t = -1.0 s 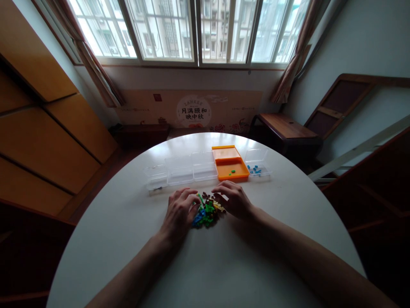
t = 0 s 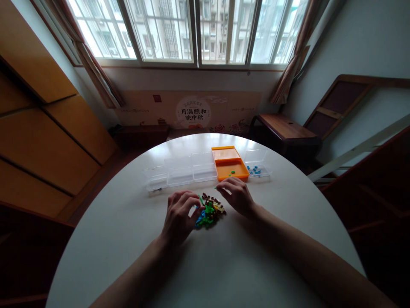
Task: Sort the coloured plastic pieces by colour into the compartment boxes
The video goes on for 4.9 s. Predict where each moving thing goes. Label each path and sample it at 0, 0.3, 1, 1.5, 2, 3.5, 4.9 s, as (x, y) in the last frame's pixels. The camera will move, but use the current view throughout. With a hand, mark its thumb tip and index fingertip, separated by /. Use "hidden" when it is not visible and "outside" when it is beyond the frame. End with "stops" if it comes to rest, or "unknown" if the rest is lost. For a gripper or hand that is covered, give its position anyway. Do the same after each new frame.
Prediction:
small green plastic piece: (216, 188) (237, 172) hidden hidden hidden hidden hidden
small green plastic piece: hidden hidden hidden (197, 205) (205, 204) (226, 173) (226, 173)
left hand: (202, 205)/(200, 207) (196, 204)/(197, 201) (195, 204)/(201, 197) (195, 204)/(197, 206) (200, 207)/(203, 207) (191, 203)/(192, 204) (197, 203)/(199, 203)
right hand: (219, 188)/(218, 190) (238, 171)/(236, 171) (233, 178)/(229, 177) (229, 181)/(225, 182) (207, 209)/(206, 210) (236, 175)/(233, 175) (238, 173)/(237, 173)

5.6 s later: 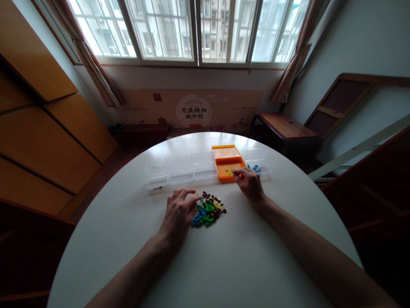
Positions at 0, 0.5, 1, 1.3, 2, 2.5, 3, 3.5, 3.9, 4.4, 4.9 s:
small green plastic piece: hidden hidden (200, 202) (206, 203) (214, 192) (238, 173) hidden hidden hidden hidden hidden
small green plastic piece: hidden hidden hidden hidden hidden hidden hidden (198, 200) (205, 203) (222, 180) (238, 172)
left hand: (196, 205)/(202, 200) (195, 203)/(199, 202) (200, 203)/(201, 205) (206, 205)/(207, 206) (204, 204)/(208, 200) (195, 201)/(199, 195) (196, 205)/(204, 201) (196, 201)/(199, 201) (202, 206)/(204, 208) (201, 204)/(202, 203) (196, 204)/(202, 204)
right hand: (236, 174)/(233, 175) (232, 178)/(228, 179) (214, 199)/(213, 197) (208, 209)/(209, 210) (218, 191)/(218, 195) (241, 168)/(238, 167) (237, 173)/(233, 173) (224, 184)/(221, 185) (208, 206)/(208, 207) (225, 181)/(224, 182) (240, 168)/(238, 167)

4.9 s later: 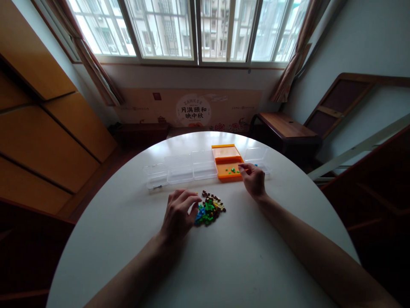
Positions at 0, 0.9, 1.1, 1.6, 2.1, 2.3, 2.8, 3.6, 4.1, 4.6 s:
small green plastic piece: hidden hidden hidden hidden hidden (201, 203) (206, 197) (228, 173) hidden hidden
left hand: (195, 203)/(201, 203) (199, 206)/(202, 205) (200, 206)/(203, 207) (201, 208)/(204, 208) (194, 207)/(201, 203) (199, 205)/(201, 205) (202, 203)/(204, 204) (205, 207)/(204, 207) (199, 209)/(207, 206) (203, 209)/(207, 209)
right hand: (240, 167)/(238, 166) (229, 178)/(226, 179) (227, 179)/(224, 181) (225, 181)/(222, 183) (225, 181)/(222, 183) (225, 181)/(222, 183) (212, 199)/(208, 201) (228, 175)/(227, 176) (239, 169)/(236, 166) (234, 173)/(231, 171)

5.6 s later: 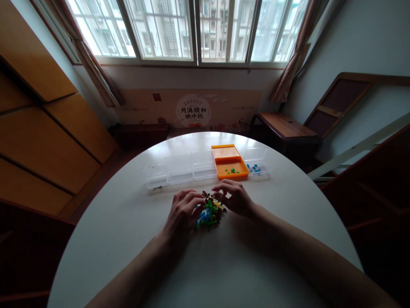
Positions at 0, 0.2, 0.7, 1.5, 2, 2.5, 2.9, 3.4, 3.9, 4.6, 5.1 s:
green plastic brick: (203, 204) (205, 203) (207, 200) (230, 168) stops
green plastic brick: hidden hidden hidden hidden hidden (205, 204) (205, 203) (212, 192) (236, 169) (220, 169) (220, 169)
left hand: (204, 206)/(205, 206) (203, 205)/(204, 206) (203, 204)/(205, 201) (202, 205)/(205, 203) (203, 208)/(212, 205) (202, 205)/(205, 207) (203, 204)/(203, 204) (204, 205)/(203, 202) (203, 204)/(203, 202) (194, 205)/(202, 202) (199, 205)/(202, 206)
right hand: (216, 194)/(213, 195) (208, 206)/(209, 208) (211, 200)/(211, 202) (240, 167)/(236, 167) (233, 174)/(229, 173) (228, 179)/(224, 180) (208, 209)/(207, 207) (216, 192)/(216, 194) (238, 169)/(235, 166) (238, 170)/(234, 168) (234, 173)/(230, 172)

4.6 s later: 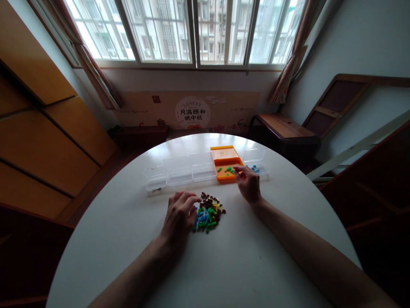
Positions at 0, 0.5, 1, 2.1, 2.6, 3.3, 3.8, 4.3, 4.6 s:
small brown plastic piece: hidden (200, 204) (200, 205) (197, 175) stops
small brown plastic piece: hidden hidden hidden hidden (200, 206) (192, 199) (207, 170) (202, 171) (202, 171)
left hand: (193, 207)/(201, 204) (198, 207)/(201, 208) (200, 205)/(200, 206) (197, 206)/(203, 201) (197, 208)/(200, 208) (193, 199)/(193, 200) (191, 197)/(192, 197) (196, 206)/(204, 202) (197, 206)/(201, 207)
right hand: (236, 171)/(233, 169) (232, 174)/(228, 173) (204, 209)/(204, 209) (211, 170)/(209, 167) (205, 186)/(203, 187) (196, 202)/(194, 202) (211, 171)/(207, 168) (215, 175)/(211, 174) (213, 179)/(209, 178)

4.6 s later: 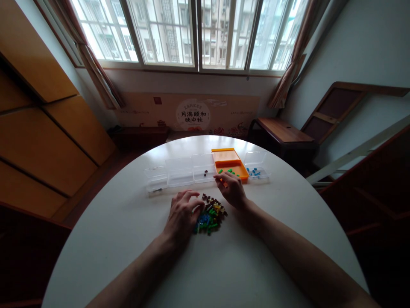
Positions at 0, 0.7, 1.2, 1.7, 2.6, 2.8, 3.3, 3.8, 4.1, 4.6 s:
small yellow plastic piece: hidden hidden (201, 197) (194, 198) (183, 174) hidden hidden hidden hidden hidden
small yellow plastic piece: hidden hidden hidden hidden hidden hidden hidden hidden (208, 207) (208, 199)
left hand: (201, 206)/(205, 207) (194, 199)/(197, 198) (198, 203)/(200, 200) (193, 195)/(192, 198) (182, 176)/(183, 176) (185, 178)/(186, 179) (190, 181)/(192, 181) (193, 182)/(195, 183) (193, 182)/(195, 183) (204, 198)/(204, 198)
right hand: (217, 179)/(213, 179) (203, 208)/(202, 207) (202, 199)/(201, 200) (202, 196)/(201, 197) (224, 205)/(216, 203) (223, 205)/(216, 204) (216, 206)/(211, 208) (212, 211)/(207, 213) (213, 207)/(208, 209) (212, 200)/(210, 199)

